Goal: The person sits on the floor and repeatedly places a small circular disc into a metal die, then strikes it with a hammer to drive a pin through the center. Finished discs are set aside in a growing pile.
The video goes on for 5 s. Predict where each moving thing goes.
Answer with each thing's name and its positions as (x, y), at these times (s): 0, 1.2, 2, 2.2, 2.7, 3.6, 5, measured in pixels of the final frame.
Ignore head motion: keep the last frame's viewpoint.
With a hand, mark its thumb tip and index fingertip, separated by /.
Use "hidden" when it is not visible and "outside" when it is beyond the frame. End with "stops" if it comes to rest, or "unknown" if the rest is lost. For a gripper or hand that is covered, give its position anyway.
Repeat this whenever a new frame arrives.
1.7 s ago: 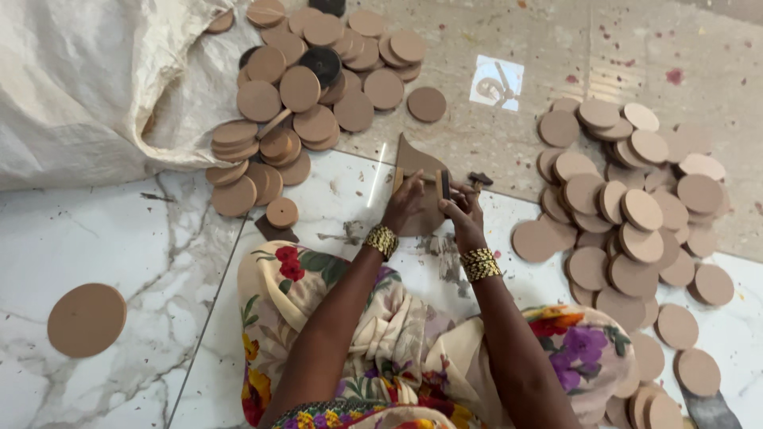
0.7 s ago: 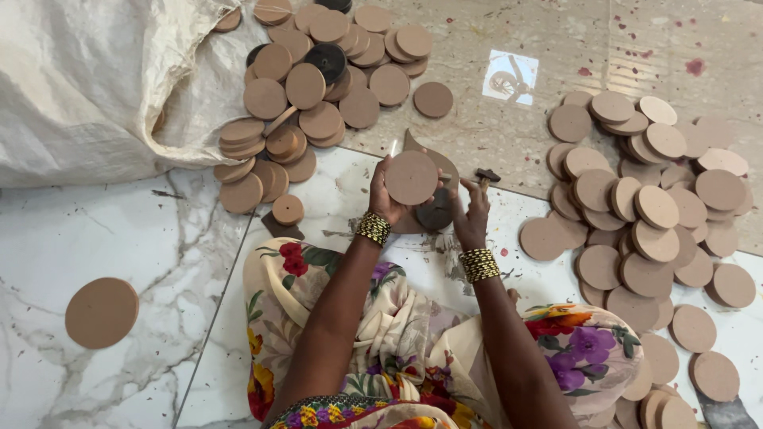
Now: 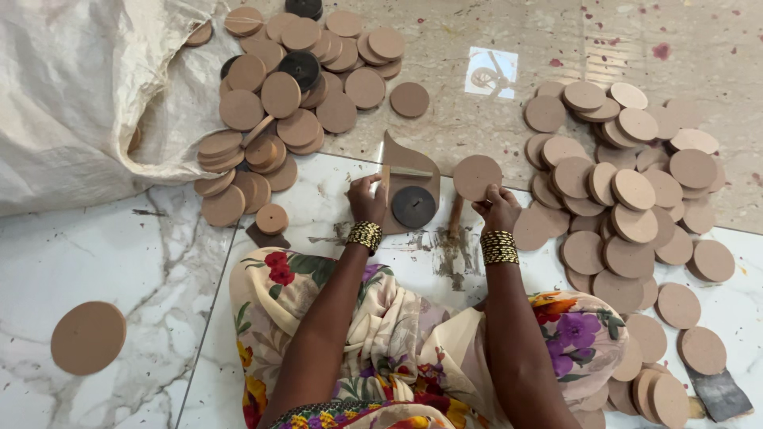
black round die: (412, 206) (414, 210) (412, 198) (413, 200) (416, 209) (464, 189) (419, 202)
tan round disc: (477, 178) (560, 252) stops
tan round disc: (298, 126) (298, 126) (302, 119) (312, 124) (336, 177) (417, 200) hidden
tan round disc: hidden hidden hidden (310, 136) (328, 188) (341, 187) (341, 187)
left hand: (388, 175)/(381, 166) (403, 191)/(390, 176) (295, 115)/(311, 129) (304, 117)/(317, 131) (329, 173)/(307, 169) (430, 221)/(408, 169) (403, 206)/(396, 186)
right hand: (492, 174)/(487, 176) (403, 225)/(412, 190) (406, 218)/(413, 188) (402, 229)/(412, 190) (407, 230)/(416, 203) (449, 195)/(465, 181) (414, 225)/(436, 182)

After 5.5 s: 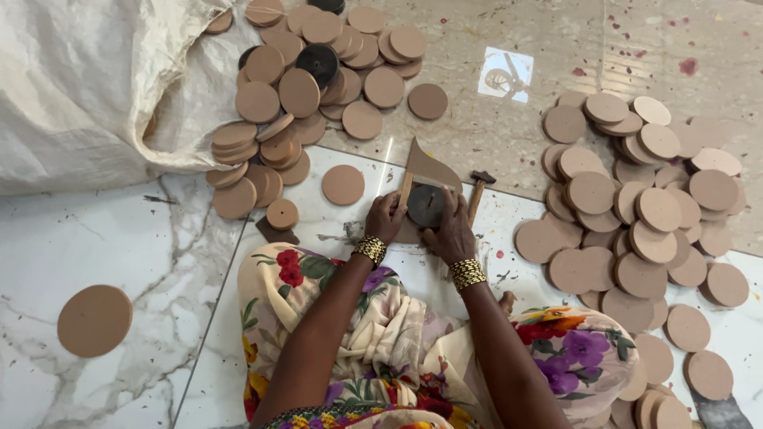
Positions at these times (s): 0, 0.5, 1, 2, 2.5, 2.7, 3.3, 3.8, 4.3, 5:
left hand: (411, 200)/(403, 183) (432, 207)/(435, 185) (431, 208)/(435, 194) (423, 204)/(431, 180) (437, 203)/(436, 190) (438, 199)/(438, 194) stops
right hand: (426, 232)/(448, 183) (422, 232)/(446, 182) (431, 207)/(427, 187) (421, 232)/(426, 166) (425, 227)/(427, 166) (427, 228)/(430, 166) (441, 201)/(438, 185) (430, 225)/(434, 195) (423, 230)/(435, 173) (453, 222)/(479, 200)

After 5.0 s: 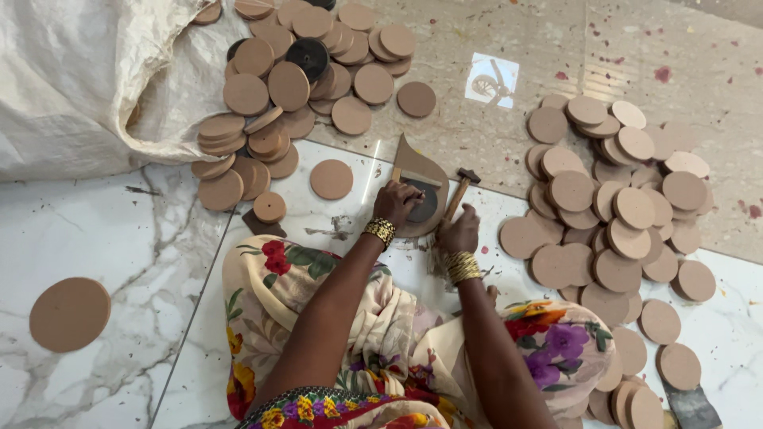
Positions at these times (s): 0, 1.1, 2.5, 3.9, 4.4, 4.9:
small wooden-handled hammer: (457, 199) (461, 193) (445, 193) (457, 182) (455, 187) (467, 197)
right hand: (439, 215)/(464, 194) (447, 199)/(446, 202) (454, 209)/(458, 193) (459, 203)/(466, 184) (454, 208)/(457, 189) (464, 198)/(468, 193)

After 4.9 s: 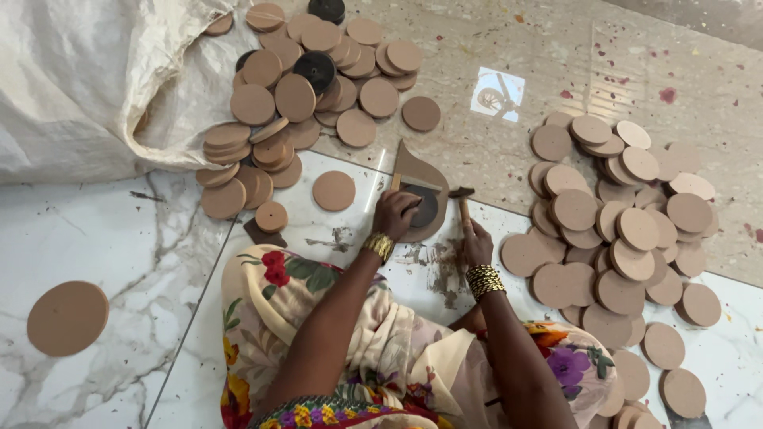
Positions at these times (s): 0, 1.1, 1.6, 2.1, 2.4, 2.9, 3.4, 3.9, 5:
black round die: (420, 207) (407, 212) (401, 215) (438, 200) (434, 215) (434, 215) (438, 213) (476, 200) (417, 213)
tan round disc: hidden (400, 215) (399, 214) (398, 212) (395, 214) (503, 200) (498, 205) (493, 210) (494, 210)
tan round disc: (334, 191) (334, 191) (334, 191) (334, 191) (334, 191) (334, 191) (338, 190) (421, 207) hidden
left hand: (421, 205)/(423, 194) (398, 204)/(405, 186) (382, 196)/(397, 186) (367, 187)/(406, 180) (360, 186)/(406, 180) (378, 181)/(351, 157) (362, 193)/(315, 164) (436, 224)/(414, 176) (396, 211)/(397, 192)
right hand: (463, 213)/(468, 207) (413, 227)/(416, 212) (393, 236)/(407, 213) (442, 204)/(446, 197) (440, 202)/(446, 194) (524, 197)/(520, 200) (426, 221)/(451, 191) (464, 203)/(482, 194) (473, 199)/(488, 185)

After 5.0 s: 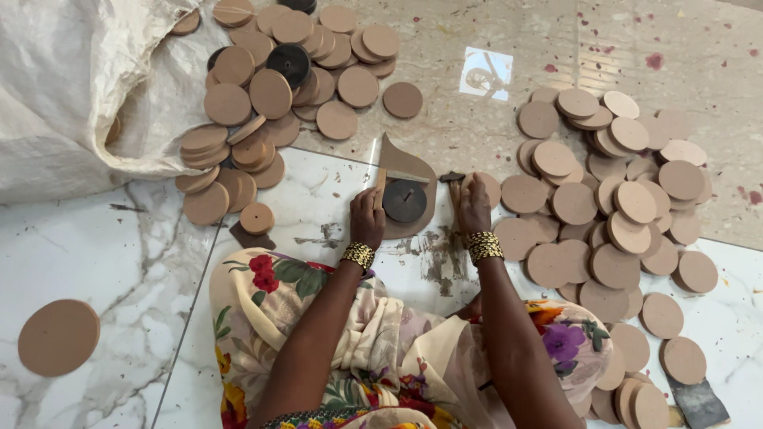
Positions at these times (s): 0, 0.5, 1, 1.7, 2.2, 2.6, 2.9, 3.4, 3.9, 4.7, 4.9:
tan round disc: (482, 191) (544, 186) (550, 189) stops
left hand: (381, 200)/(380, 180) (381, 200)/(378, 182) (383, 196)/(375, 178) (377, 197)/(377, 178) (391, 198)/(386, 178) (415, 194)/(410, 184) stops
right hand: (460, 181)/(475, 166) (480, 190)/(483, 180) (539, 196)/(586, 185) (402, 224)/(411, 178) (404, 227)/(419, 178) (405, 227)/(419, 178) (405, 227)/(420, 178) (404, 228)/(421, 177) (408, 220)/(418, 175) (412, 202)/(414, 175) (411, 195)/(412, 185)

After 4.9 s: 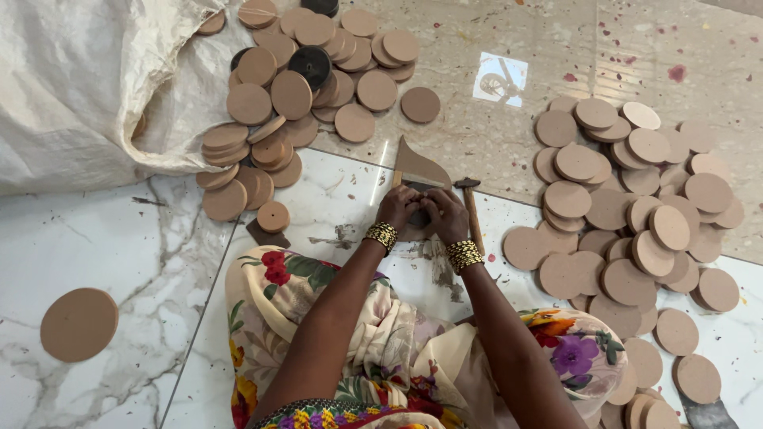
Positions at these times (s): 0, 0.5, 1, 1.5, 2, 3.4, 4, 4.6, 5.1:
small wooden-handled hammer: (472, 212) (472, 212) (472, 212) (472, 212) (472, 212) (472, 212) (460, 220) (458, 191) (441, 201)
thin metal pin: (421, 198) (408, 191) (396, 184) hidden hidden hidden (423, 201) (420, 195) (420, 193)
left hand: (424, 200)/(421, 192) (426, 198)/(422, 186) (398, 187)/(401, 173) (399, 203)/(391, 179) (398, 203)/(392, 180) (424, 196)/(421, 191) (428, 199)/(422, 193) (427, 193)/(421, 187) (426, 192)/(420, 188)
right hand: (423, 199)/(425, 189) (419, 195)/(422, 190) (418, 194)/(425, 192) (412, 227)/(420, 183) (414, 229)/(430, 181) (426, 196)/(432, 171) (448, 216)/(433, 223) (442, 206)/(446, 203) (446, 219)/(451, 204)

